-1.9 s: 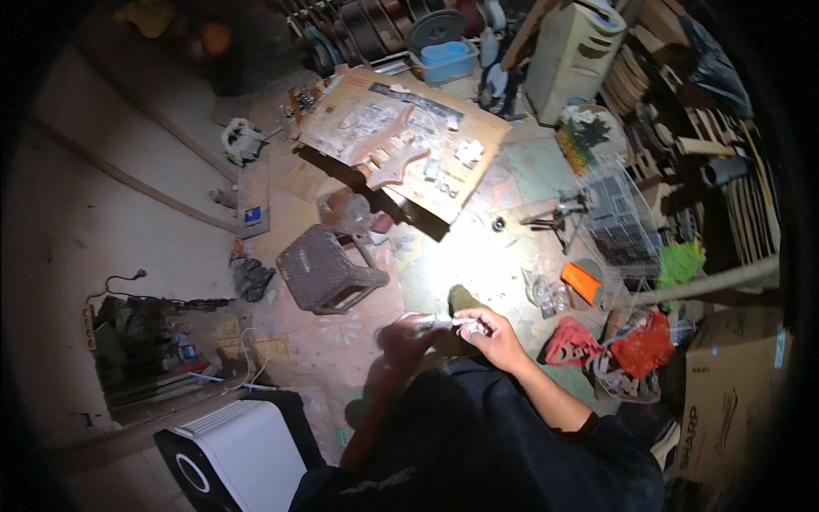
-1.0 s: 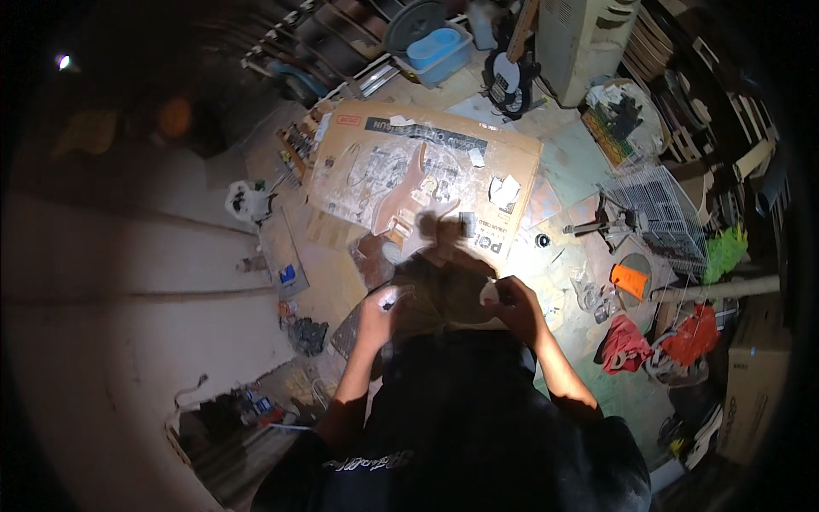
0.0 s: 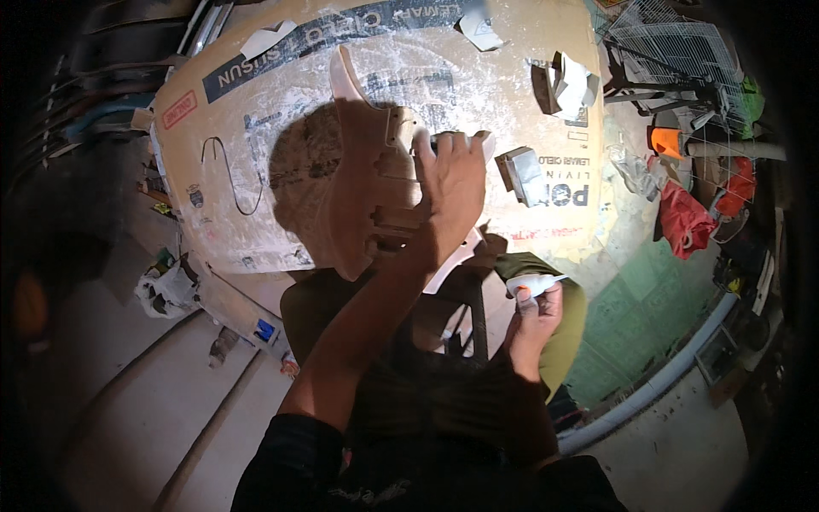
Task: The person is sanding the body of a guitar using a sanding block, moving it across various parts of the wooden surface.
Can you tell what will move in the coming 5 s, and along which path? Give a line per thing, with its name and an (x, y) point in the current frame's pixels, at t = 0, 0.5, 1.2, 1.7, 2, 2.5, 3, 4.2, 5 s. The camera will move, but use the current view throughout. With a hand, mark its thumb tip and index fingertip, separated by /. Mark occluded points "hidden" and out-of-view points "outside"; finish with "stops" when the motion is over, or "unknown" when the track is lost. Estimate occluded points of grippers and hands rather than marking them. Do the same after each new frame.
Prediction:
wooden guitar body: (394, 186) (341, 250) (379, 186) (405, 196) stops
small white glue bottle: (531, 285) (516, 330) (496, 340) (463, 294) (440, 253) (464, 251) (510, 264) (506, 287) (499, 324)
left hand: (481, 173)/(469, 144) (350, 256)/(301, 218) (316, 242)/(326, 220) (407, 257)/(389, 242) (399, 252)/(375, 222) (393, 221)/(344, 191) (339, 127)/(277, 112) (331, 132)/(326, 120) (391, 234)/(371, 193)
right hand: (519, 288)/(532, 284) (512, 335)/(515, 328) (492, 343)/(494, 336) (459, 299)/(465, 288) (436, 259)/(443, 247) (459, 257)/(465, 248) (507, 267)/(513, 258) (501, 292)/(509, 283) (496, 332)/(502, 319)

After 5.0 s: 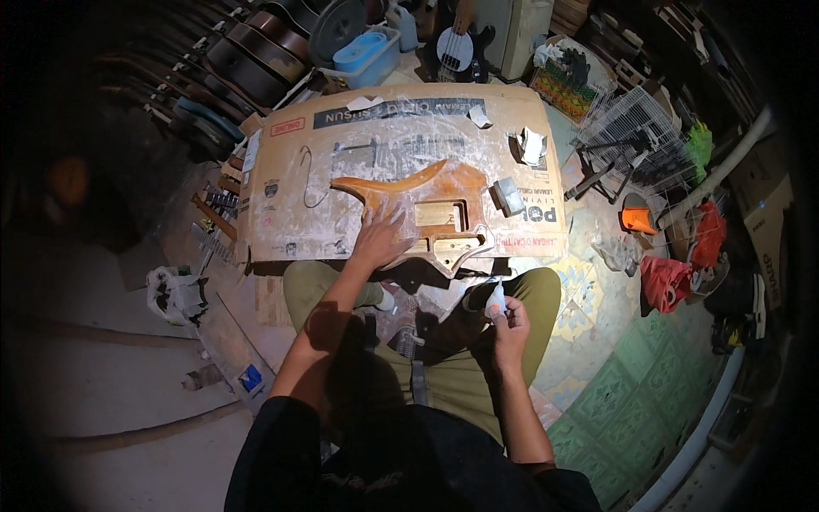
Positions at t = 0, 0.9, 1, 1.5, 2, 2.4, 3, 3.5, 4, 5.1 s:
small white glue bottle: (495, 301) (487, 304) (486, 305) (489, 308) (488, 306) (445, 250) (435, 236) (436, 233) (434, 233) (448, 244)
left hand: (412, 240)/(402, 210) (415, 259)/(408, 219) (418, 264)/(413, 223) (418, 259)/(411, 222) (426, 256)/(412, 217) (402, 251)/(373, 218) (420, 260)/(398, 220) unknown
right hand: (493, 306)/(497, 299) (483, 310)/(488, 302) (483, 311)/(488, 302) (485, 314)/(490, 307) (483, 312)/(488, 305) (442, 255)/(447, 253) (434, 238)/(438, 236) (435, 238)/(443, 238) (433, 237)/(441, 237) (447, 246)/(451, 239)

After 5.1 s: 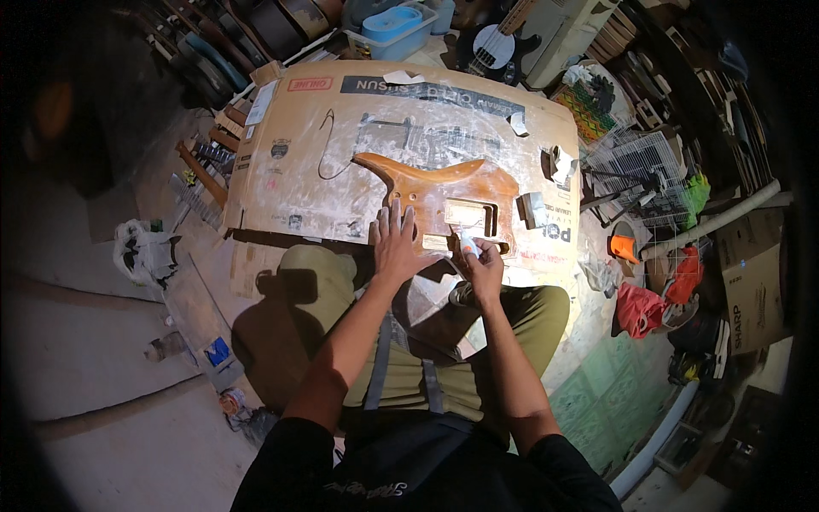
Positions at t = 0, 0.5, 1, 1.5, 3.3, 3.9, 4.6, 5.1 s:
small white glue bottle: (467, 244) (462, 240) (464, 241) (442, 211) (472, 231) (496, 264) (487, 267) (482, 269)
left hand: (438, 257)/(412, 209) (424, 259)/(403, 209) (425, 261)/(399, 209) (424, 263)/(403, 210) (421, 270)/(401, 218) (390, 160)/(383, 150) (415, 169)/(408, 165) (428, 208)/(424, 202)
right hand: (467, 247)/(471, 240) (460, 245)/(465, 239) (459, 245)/(465, 239) (443, 220)/(443, 210) (466, 236)/(471, 231) (491, 266)/(499, 259) (482, 269)/(489, 264) (477, 273)/(485, 267)

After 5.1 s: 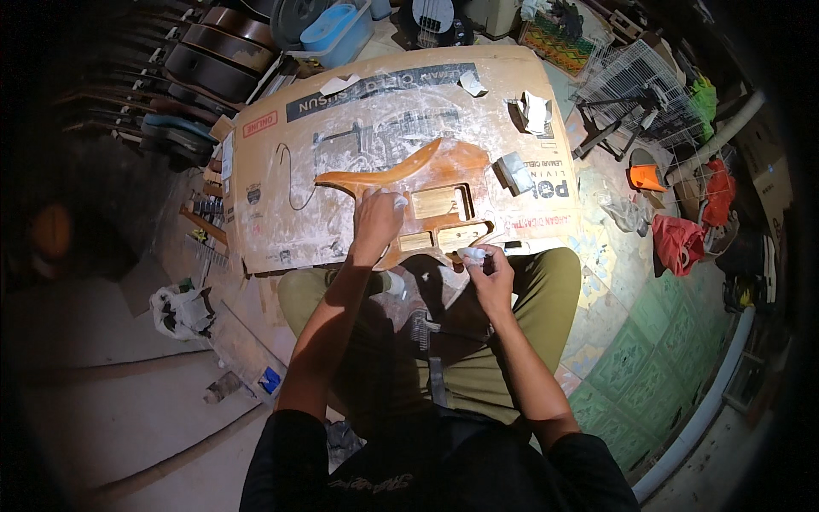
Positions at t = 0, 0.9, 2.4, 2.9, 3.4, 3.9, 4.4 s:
small white glue bottle: (472, 255) (405, 199) (443, 260) (456, 272) (468, 268) stops
left hand: (399, 207)/(396, 201) (370, 220)/(364, 217) (373, 216)/(364, 209) (331, 195)/(327, 196) (338, 199)/(323, 198) (360, 188)/(345, 165) (369, 177)/(367, 160)
right hand: (466, 261)/(475, 251) (411, 211)/(407, 208) (443, 270)/(449, 264) (452, 277)/(459, 276) (463, 274)/(471, 272) stops

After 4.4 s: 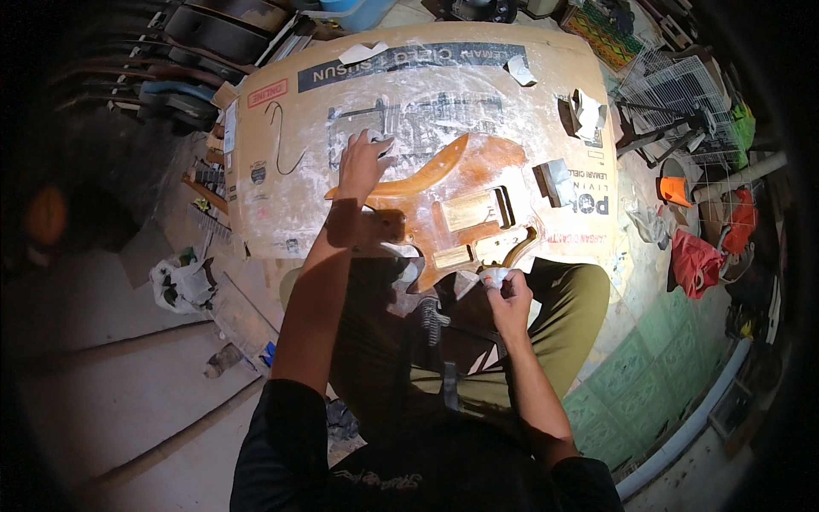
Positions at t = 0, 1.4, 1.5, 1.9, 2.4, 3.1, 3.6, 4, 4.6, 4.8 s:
small white glue bottle: (493, 276) (488, 266) (488, 266) (487, 264) (486, 264) (489, 265) (466, 246) (462, 239) stops
left hand: (391, 161)/(389, 142) (428, 227)/(423, 214) (428, 230)/(421, 214) (443, 255)/(440, 227) (434, 241)/(413, 200) (440, 244)/(411, 204) (404, 230)/(371, 204) (401, 233)/(361, 211) (402, 233)/(363, 211) unknown
right hand: (486, 281)/(496, 281) (483, 270)/(492, 271) (483, 270)/(492, 270) (482, 270)/(491, 269) (482, 269)/(490, 270) (483, 270)/(493, 271) (466, 257)/(473, 245) (461, 250)/(473, 244) (455, 252)/(468, 245) (454, 251)/(468, 246)

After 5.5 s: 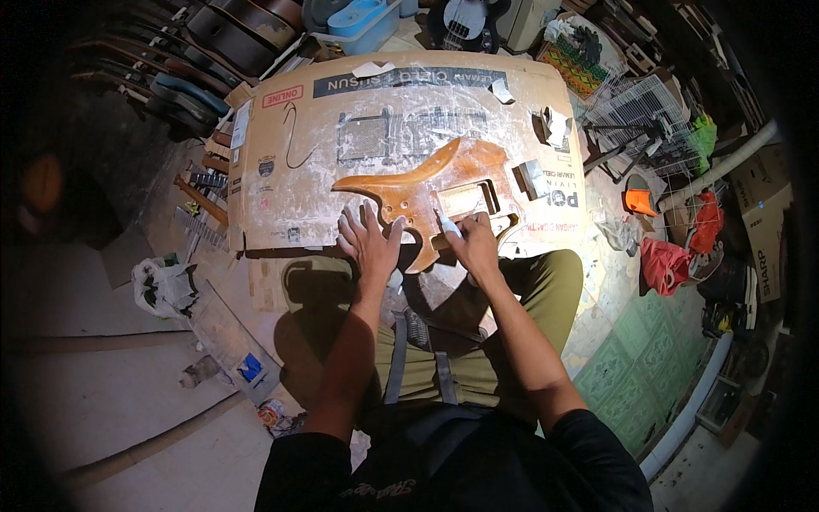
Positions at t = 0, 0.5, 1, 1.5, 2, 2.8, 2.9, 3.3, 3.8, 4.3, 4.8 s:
wooden guitar body: (442, 197) (356, 240) stops
small white glue bottle: (449, 225) (450, 264) (425, 279) (279, 327) (268, 346) outside outside outside outside hidden hidden
left hand: (399, 223)/(363, 205) (438, 275)/(431, 258) (427, 298)/(411, 277) (289, 334)/(278, 327) (272, 344)/(269, 344) outside outside outside/(279, 511) outside unknown
right hand: (448, 236)/(460, 232) (450, 272)/(453, 264) (433, 291)/(433, 278) (403, 272)/(400, 255) (493, 267)/(493, 259) (384, 280)/(383, 271) (387, 276)/(387, 267) (419, 233)/(417, 227) (301, 268)/(310, 260) (242, 306)/(257, 295) (288, 272)/(308, 264)

